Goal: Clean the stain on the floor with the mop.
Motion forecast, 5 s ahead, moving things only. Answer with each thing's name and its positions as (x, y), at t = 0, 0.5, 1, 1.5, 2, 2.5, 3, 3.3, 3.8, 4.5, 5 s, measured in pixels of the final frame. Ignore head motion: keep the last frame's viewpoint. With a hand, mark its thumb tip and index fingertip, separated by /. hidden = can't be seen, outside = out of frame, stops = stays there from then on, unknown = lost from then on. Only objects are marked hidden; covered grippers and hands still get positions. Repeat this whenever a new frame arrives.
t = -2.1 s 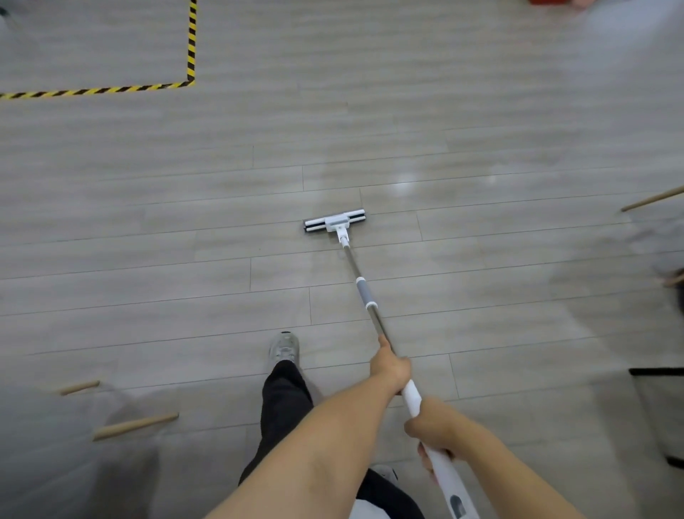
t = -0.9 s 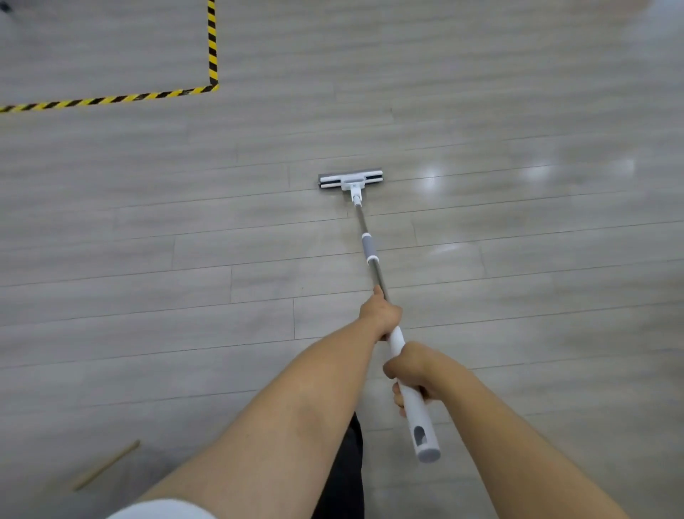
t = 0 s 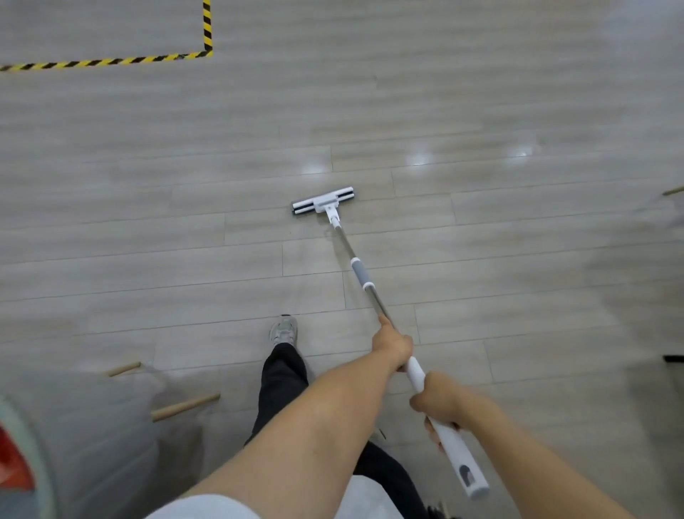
white mop with metal handle: (361, 273) (292, 166) (254, 120) (262, 193) (316, 278) (357, 229) (434, 230) (527, 243) (560, 193) (651, 151) (666, 150)
left hand: (403, 337)/(377, 312) (316, 220)/(305, 206) (268, 170)/(264, 159) (293, 243)/(289, 234) (363, 323)/(350, 314) (416, 270)/(414, 270) (483, 270)/(476, 268) (583, 273)/(568, 270) (612, 207)/(601, 209) outside/(666, 164) outside/(666, 158)
right hand: (421, 403)/(422, 399) (306, 253)/(311, 252) (249, 194)/(253, 196) (285, 285)/(292, 282) (386, 380)/(389, 374) (450, 292)/(440, 291) (534, 284)/(521, 283) (648, 283)/(657, 285) (674, 207)/(661, 207) outside outside

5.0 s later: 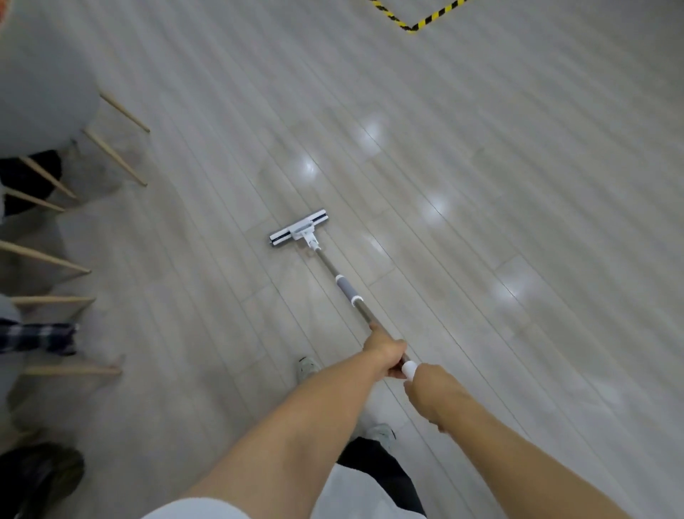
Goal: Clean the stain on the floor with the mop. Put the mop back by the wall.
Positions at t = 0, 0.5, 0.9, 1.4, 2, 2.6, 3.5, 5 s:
white mop with metal handle: (348, 289) (326, 229) (336, 196) (392, 183) (259, 304) outside outside outside
left hand: (402, 346)/(379, 323) (380, 273)/(358, 260) (384, 220)/(381, 221) (437, 182)/(442, 182) (278, 257)/(277, 249) outside outside outside
right hand: (420, 384)/(420, 386) (395, 298)/(398, 302) (416, 227)/(407, 224) (504, 164)/(492, 169) (299, 217)/(291, 215) outside unknown

